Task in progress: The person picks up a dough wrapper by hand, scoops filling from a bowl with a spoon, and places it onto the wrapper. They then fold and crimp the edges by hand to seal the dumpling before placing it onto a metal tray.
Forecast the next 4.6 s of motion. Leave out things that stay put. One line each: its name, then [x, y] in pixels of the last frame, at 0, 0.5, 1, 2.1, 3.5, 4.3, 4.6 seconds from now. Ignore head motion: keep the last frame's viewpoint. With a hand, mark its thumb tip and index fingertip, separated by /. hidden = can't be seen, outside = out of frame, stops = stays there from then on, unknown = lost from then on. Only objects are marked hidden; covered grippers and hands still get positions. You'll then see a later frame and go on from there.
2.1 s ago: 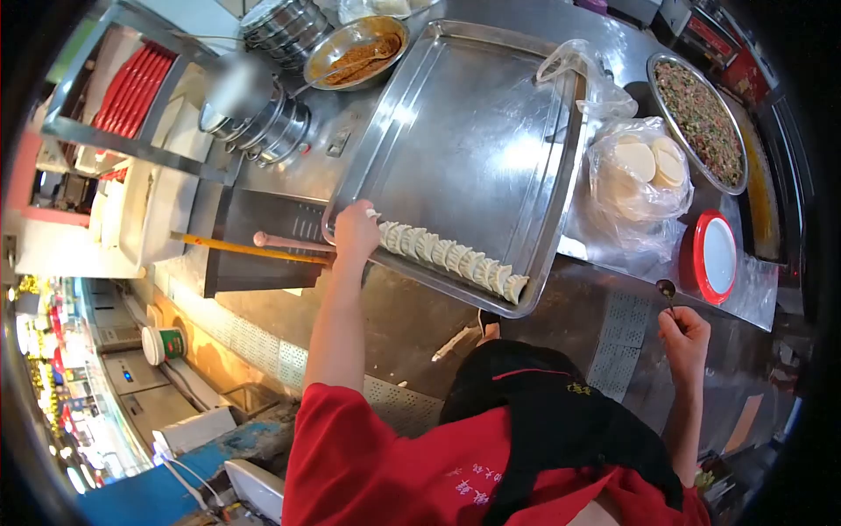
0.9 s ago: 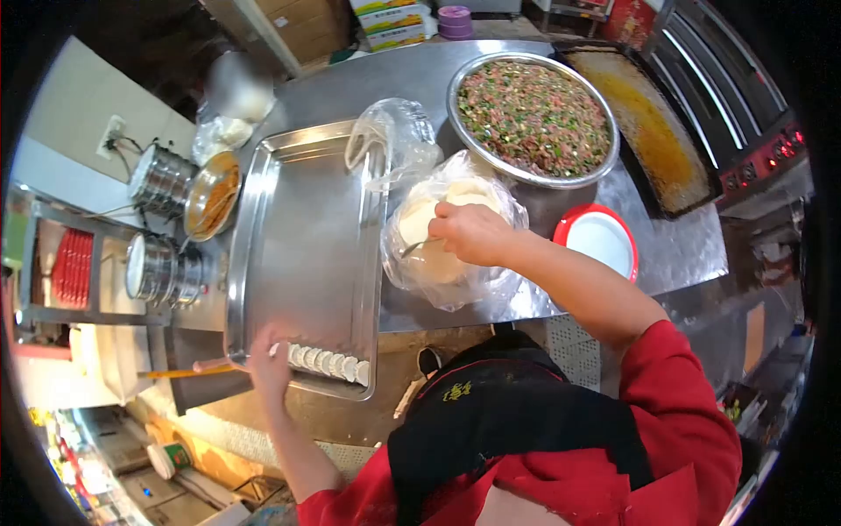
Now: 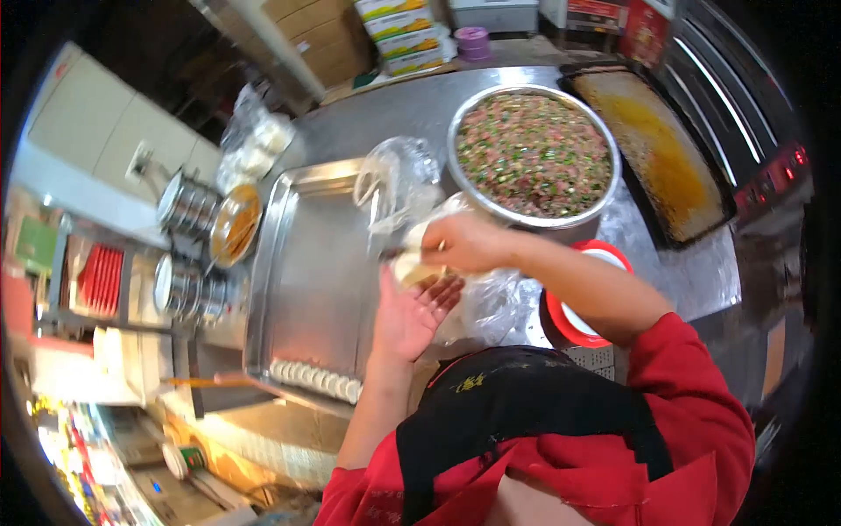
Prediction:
metal spoon: [410, 250] [536, 184] [535, 203] [530, 175] [575, 278] [605, 277] [610, 283]
round dough wrapper: [418, 270] [477, 247] [503, 241] [478, 209] [556, 266] [577, 279] [579, 281]
left hand: [399, 267]/[439, 269] [457, 229]/[482, 230] [491, 228]/[514, 238] [460, 195]/[485, 198] [530, 235]/[568, 249] [553, 250]/[589, 258] [554, 252]/[589, 261]
right hand: [425, 262]/[427, 255] [553, 198]/[556, 201] [547, 224]/[546, 215] [540, 177]/[540, 185] [589, 311]/[589, 285] [611, 310]/[614, 292] [621, 309]/[620, 296]

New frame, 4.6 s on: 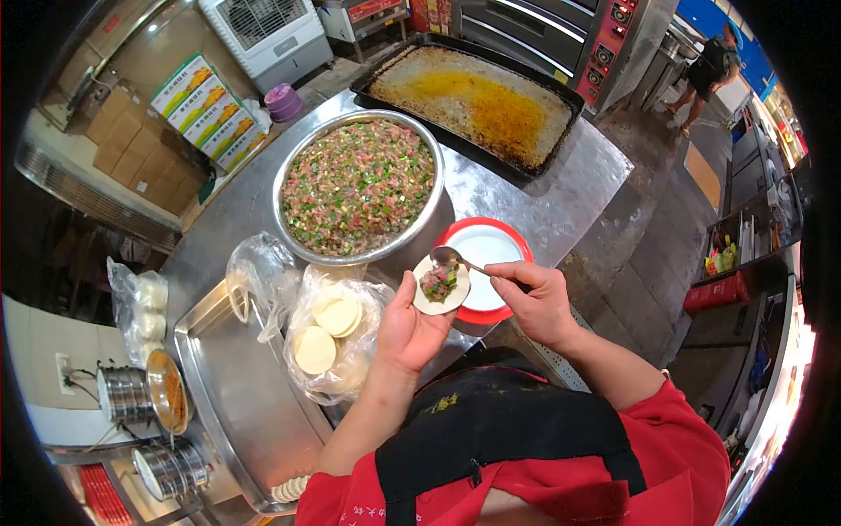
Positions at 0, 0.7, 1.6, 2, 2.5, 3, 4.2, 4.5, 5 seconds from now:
metal spoon: [470, 266] [502, 258] [476, 277] [495, 255] [485, 289] [508, 348] [576, 489] [628, 472] [651, 458]
round dough wrapper: [440, 284] [433, 285] [449, 327] [456, 326] [473, 285] [487, 346] [549, 505] [610, 487] [634, 474]
left hand: [405, 272]/[443, 257] [402, 272]/[436, 260] [389, 286]/[460, 299] [402, 286]/[472, 302] [420, 271]/[475, 260] [464, 328]/[468, 308] [554, 511]/[560, 500] [609, 494]/[617, 486] [634, 481]/[646, 472]
right hand: [497, 281]/[489, 269] [530, 267]/[522, 258] [502, 282]/[492, 276] [520, 257]/[514, 257] [497, 315]/[503, 300] [516, 354]/[516, 345] [569, 502]/[572, 492] [617, 489]/[617, 477] [642, 473]/[643, 463]

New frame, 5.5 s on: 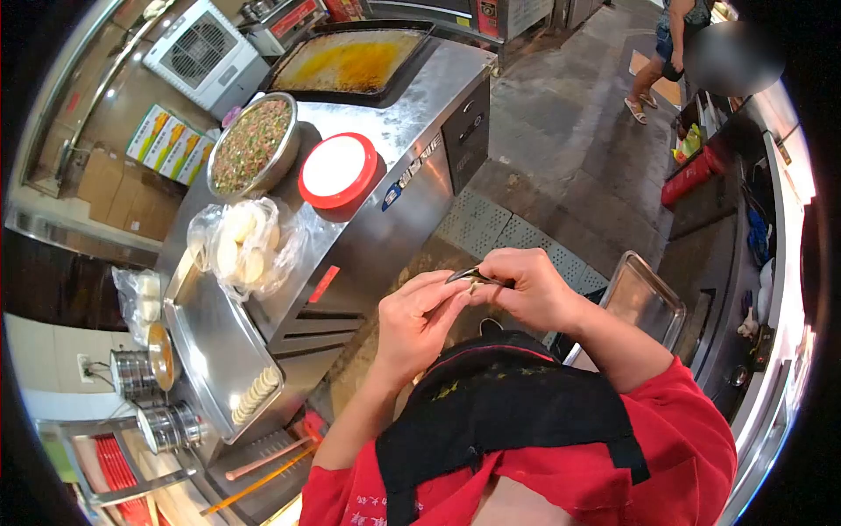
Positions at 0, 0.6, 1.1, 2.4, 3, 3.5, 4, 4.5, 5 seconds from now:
metal spoon: [478, 276] [473, 279] [475, 277] [486, 287] [483, 294] [479, 297] [476, 294] [472, 295] [463, 301]
round dough wrapper: [460, 292] [450, 301] [456, 292] [464, 303] [463, 309] [463, 312] [460, 316] [457, 320] [454, 324]
left hand: [463, 296]/[464, 280] [459, 302]/[462, 286] [457, 299]/[462, 282] [467, 311]/[468, 294] [468, 319]/[469, 303] [469, 315]/[472, 301] [470, 314]/[473, 298] [463, 313]/[471, 299] [445, 311]/[442, 304]
right hand: [474, 293]/[481, 283] [470, 299]/[480, 290] [469, 297]/[478, 288] [488, 306]/[492, 301] [486, 313]/[490, 307] [485, 314]/[486, 307] [485, 308]/[488, 302] [483, 311]/[481, 302] [466, 312]/[466, 303]

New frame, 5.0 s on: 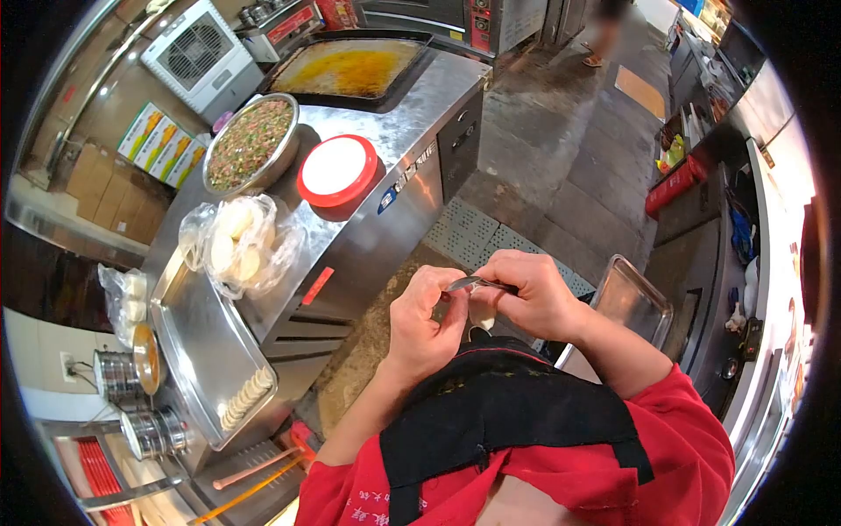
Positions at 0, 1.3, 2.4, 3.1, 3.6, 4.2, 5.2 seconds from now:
metal spoon: [478, 281] [460, 266] [294, 332] [253, 344] [229, 262] [218, 232] [198, 192]
round dough wrapper: [470, 304] [426, 298] hidden [218, 425] stops
left hand: [461, 292]/[460, 283] [442, 304]/[427, 276] [323, 329]/[314, 311] [217, 426]/[213, 420] [217, 423]/[217, 415] [220, 358]/[209, 357] [200, 211]/[214, 207]
right hand: [482, 293]/[482, 284] [454, 285]/[454, 279] [301, 331]/[290, 325] [256, 351]/[257, 347] [231, 270]/[237, 266] [228, 235]/[227, 228] [205, 198]/[206, 201]

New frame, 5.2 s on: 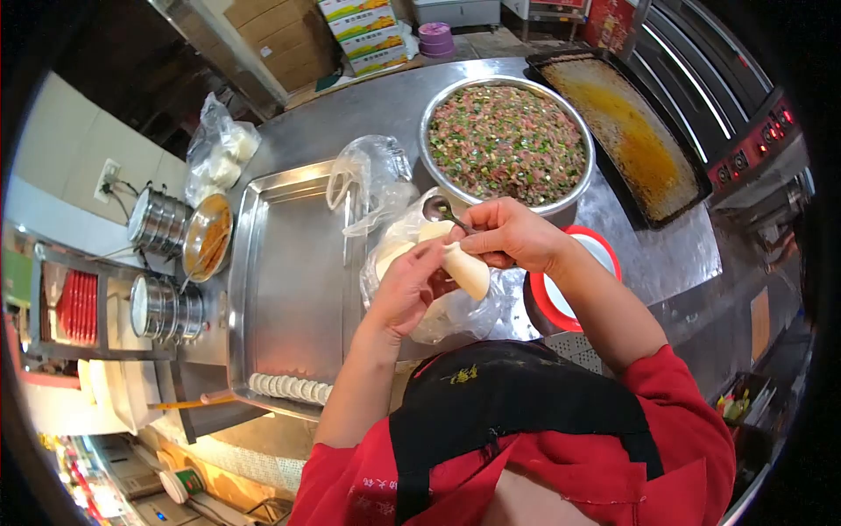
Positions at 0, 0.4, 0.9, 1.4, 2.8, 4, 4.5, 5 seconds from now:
metal spoon: [455, 220] [480, 226] [484, 227] [546, 187] [531, 178] [571, 247] [603, 276] [607, 274]
round dough wrapper: [465, 270] [465, 272] [480, 295] [509, 262] [497, 211] [528, 249] [527, 264] [548, 264]
left hand: [436, 246]/[451, 240] [457, 244]/[457, 243] [478, 285]/[491, 274] [501, 245]/[514, 241] [475, 194]/[497, 188] [504, 222]/[536, 224] [505, 237]/[534, 243] [527, 236]/[558, 243]
right hand: [463, 247]/[459, 245] [478, 252]/[483, 256] [502, 251]/[500, 244] [564, 197]/[564, 191] [549, 185]/[542, 189] [589, 257]/[583, 248] [616, 291]/[616, 291] [620, 292]/[616, 283]

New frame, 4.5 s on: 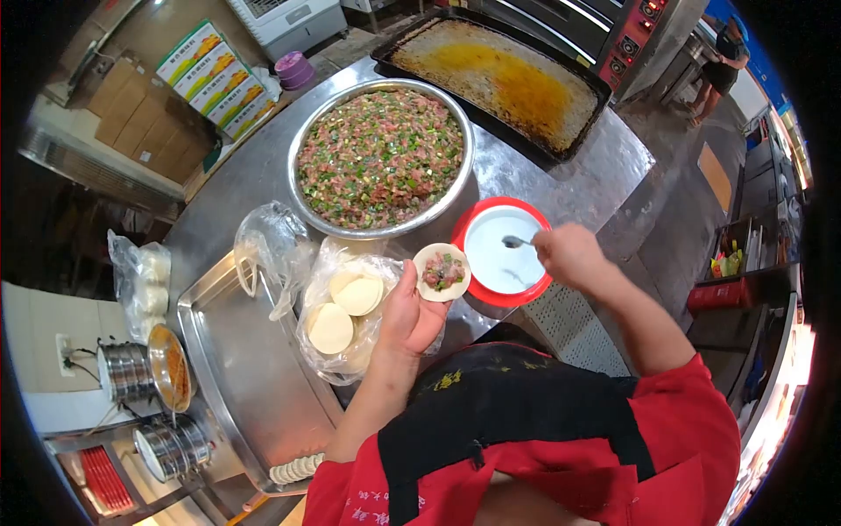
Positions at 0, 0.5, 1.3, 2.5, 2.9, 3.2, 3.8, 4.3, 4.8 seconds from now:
metal spoon: [527, 243] [522, 251] [466, 279] [488, 274] [522, 212] [494, 270] [502, 298] [510, 374] [509, 472]
round dough wrapper: [442, 272] [462, 264] [468, 305] [480, 297] [470, 277] [477, 263] [486, 301] [459, 423] [474, 494]
left hand: [406, 260]/[438, 249] [425, 250]/[461, 239] [399, 268]/[473, 268] [425, 261]/[483, 267] [419, 254]/[474, 250] [430, 247]/[476, 237] [480, 312]/[479, 280] [466, 431]/[463, 403] [479, 501]/[481, 490]
right hand: [546, 252]/[547, 251] [544, 263]/[537, 254] [493, 281]/[485, 281] [514, 276]/[509, 270] [546, 238]/[541, 231] [516, 285]/[517, 265] [508, 305]/[509, 301] [505, 403]/[502, 393] [494, 499]/[494, 484]

